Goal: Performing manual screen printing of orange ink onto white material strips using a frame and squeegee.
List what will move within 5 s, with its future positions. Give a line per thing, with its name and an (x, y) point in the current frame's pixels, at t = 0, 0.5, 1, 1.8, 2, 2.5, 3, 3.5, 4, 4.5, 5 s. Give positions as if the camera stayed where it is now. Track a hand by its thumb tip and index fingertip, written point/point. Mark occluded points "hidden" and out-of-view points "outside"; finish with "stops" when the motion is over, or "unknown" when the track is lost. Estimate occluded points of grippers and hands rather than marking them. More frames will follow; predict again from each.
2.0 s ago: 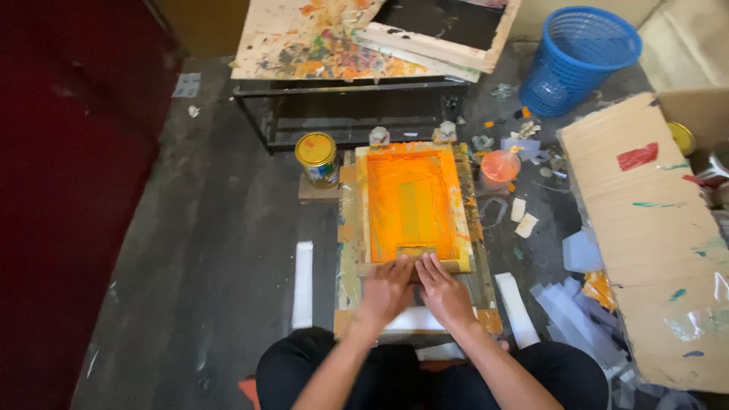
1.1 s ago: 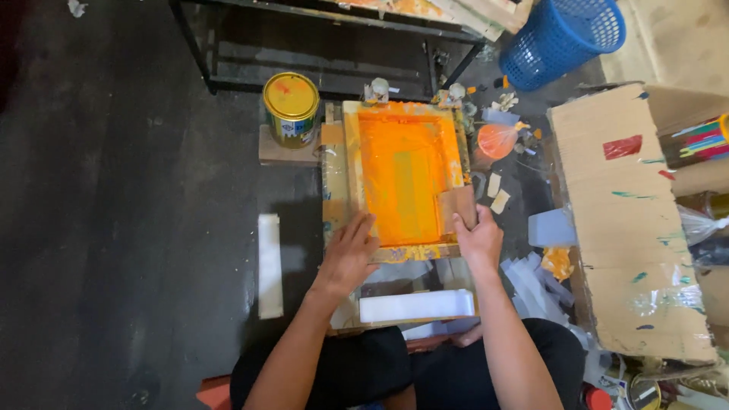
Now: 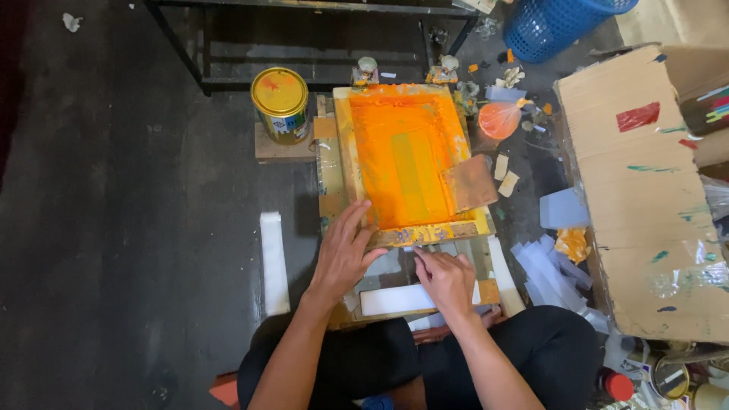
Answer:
translucent white strip: (411, 253) (408, 254) (415, 307) (332, 325) (290, 281) (273, 264) stops
left hand: (387, 249)/(374, 228) (385, 250)/(374, 229) (381, 257)/(374, 232) (325, 344)/(330, 334) (286, 306)/(286, 294) (271, 287)/(270, 298) (266, 286)/(248, 284) (261, 268)/(250, 278) (342, 304)/(339, 290) (377, 311)/(377, 297) (383, 302)/(377, 310)
right hand: (419, 257)/(415, 254) (415, 261)/(414, 267) (452, 358)/(457, 370) (347, 312)/(346, 313) (288, 238)/(288, 232) (262, 223)/(260, 219) (267, 217)/(265, 216) (249, 225)/(247, 216) (431, 284)/(430, 278) (447, 292)/(443, 280) (444, 299)/(443, 285)

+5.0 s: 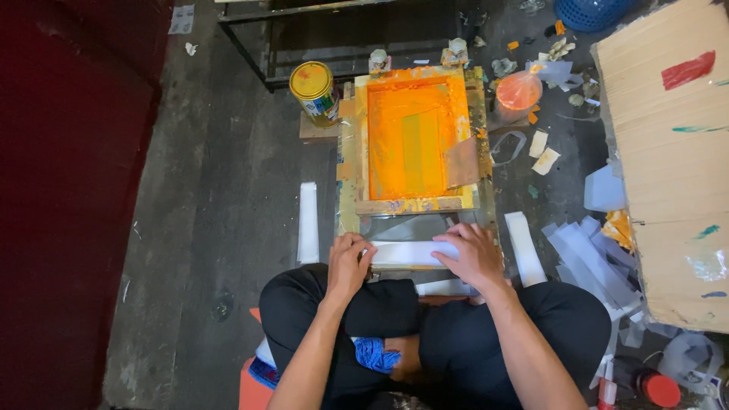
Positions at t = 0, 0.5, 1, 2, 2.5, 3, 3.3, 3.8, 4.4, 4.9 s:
translucent white strip: (413, 253) (411, 253) (413, 252) (415, 242) (452, 267) (422, 270) (422, 269) (422, 273) (425, 247) (424, 246)
left hand: (374, 248)/(370, 255) (368, 243)/(367, 248) (363, 246)/(367, 249) (366, 252)/(369, 254) (374, 251)/(363, 250) (413, 244)/(416, 263) (417, 246)/(421, 263) (414, 243)/(417, 262) (404, 259)/(398, 228) (405, 260)/(401, 241)
right hand: (436, 254)/(438, 243) (434, 265)/(434, 246) (437, 262)/(435, 244) (450, 237)/(447, 238) (472, 279)/(472, 267) (437, 325)/(429, 304) (439, 310)/(440, 304) (430, 332)/(427, 284) (445, 292)/(436, 281) (440, 292)/(436, 283)

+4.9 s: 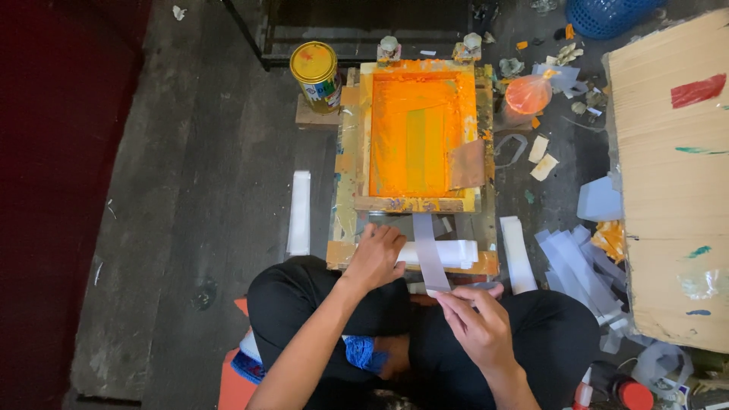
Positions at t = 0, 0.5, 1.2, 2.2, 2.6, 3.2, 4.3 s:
small wooden squeegee: (467, 165) (467, 165) (467, 165) (467, 165) (467, 165) (467, 165) (425, 158)
translucent white strip: (429, 251) (418, 250) (417, 214) (418, 221) (416, 222) hidden hidden
left hand: (404, 261)/(401, 241) (386, 201)/(385, 204) (394, 197)/(390, 180) (390, 208)/(389, 197) (388, 210)/(388, 199) (385, 214)/(389, 198) (411, 171)/(418, 144)
right hand: (444, 299)/(441, 290) (432, 302)/(432, 296) (419, 227)/(419, 232) (404, 246)/(416, 216) (406, 252)/(414, 221) (436, 230)/(440, 209) (438, 159)/(425, 155)

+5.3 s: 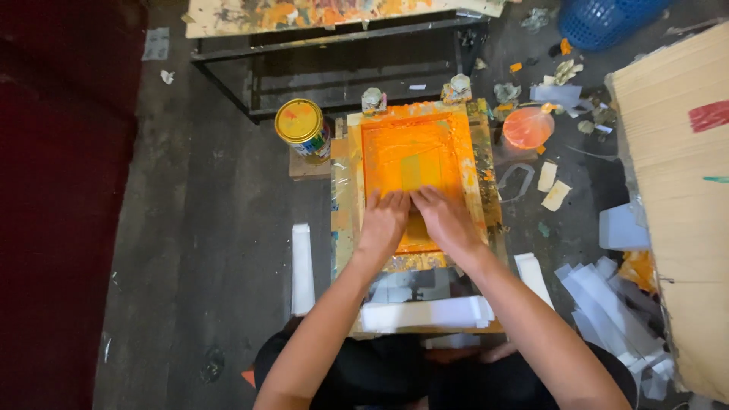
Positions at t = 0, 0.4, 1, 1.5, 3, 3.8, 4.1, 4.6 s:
small wooden squeegee: (411, 203) (420, 253) (419, 260) (418, 257) (407, 170) (419, 256) (421, 259) (420, 264)
left hand: (403, 207)/(409, 198) (406, 256)/(410, 255) (420, 285)/(417, 257) (422, 280)/(415, 251) (395, 174)/(402, 162) (404, 255)/(411, 253) (406, 259)/(412, 257) (407, 268)/(410, 259)
right hand: (429, 208)/(409, 196) (435, 258)/(420, 249) (428, 272)/(418, 250) (432, 270)/(419, 249) (426, 184)/(408, 164) (435, 262)/(417, 249) (431, 262)/(417, 245) (432, 269)/(416, 249)

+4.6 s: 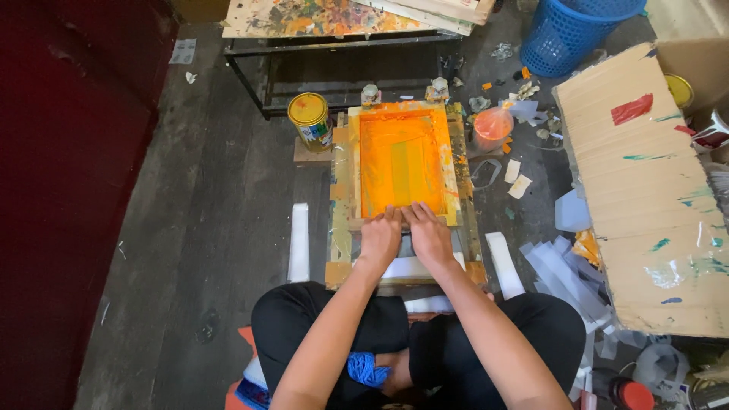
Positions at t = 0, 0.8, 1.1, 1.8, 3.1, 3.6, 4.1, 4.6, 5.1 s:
small wooden squeegee: (404, 218) (402, 211) (405, 214) (396, 147) (403, 218) (402, 218) (402, 215) (401, 215) (400, 203)
left hand: (393, 222)/(397, 215) (393, 219)/(397, 208) (396, 213)/(398, 208) (386, 145)/(391, 137) (393, 228)/(398, 211) (394, 233)/(398, 212) (395, 236)/(398, 213) (394, 236)/(398, 213) (392, 206)/(397, 195)
right hand: (414, 223)/(401, 208) (419, 228)/(403, 209) (417, 225)/(402, 208) (408, 155)/(396, 140) (416, 228)/(402, 211) (415, 231)/(402, 214) (415, 230)/(402, 212) (414, 230)/(401, 212) (416, 212)/(399, 195)

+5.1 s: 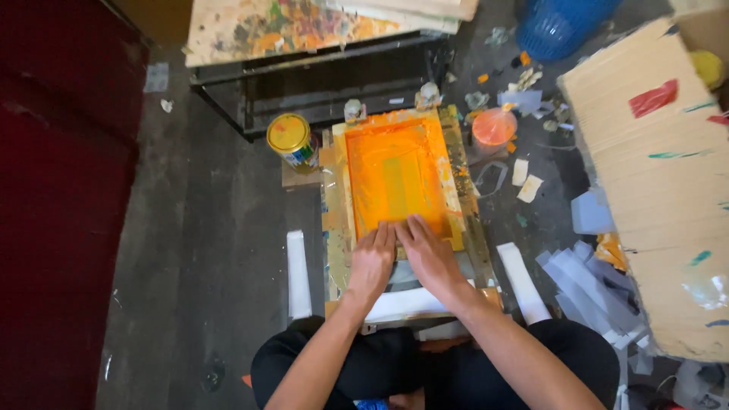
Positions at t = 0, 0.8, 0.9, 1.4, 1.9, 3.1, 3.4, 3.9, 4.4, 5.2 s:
small wooden squeegee: (396, 235) (389, 176) (392, 186) (399, 236) (401, 245) (400, 241) (399, 238) (402, 240) (392, 178) (396, 205)
left hand: (387, 239)/(392, 226) (378, 179)/(381, 168) (381, 188)/(384, 179) (393, 242)/(393, 238) (392, 270)/(396, 243) (398, 276)/(398, 245) (394, 272)/(396, 242) (400, 252)/(398, 233) (382, 184)/(384, 174) (388, 208)/(391, 201)
right hand: (415, 245)/(394, 227) (405, 184)/(385, 168) (406, 193)/(387, 178) (413, 242)/(397, 232) (415, 261)/(400, 242) (417, 267)/(398, 240) (420, 265)/(398, 238) (414, 245)/(400, 233) (407, 190)/(391, 172) (413, 216)/(394, 200)

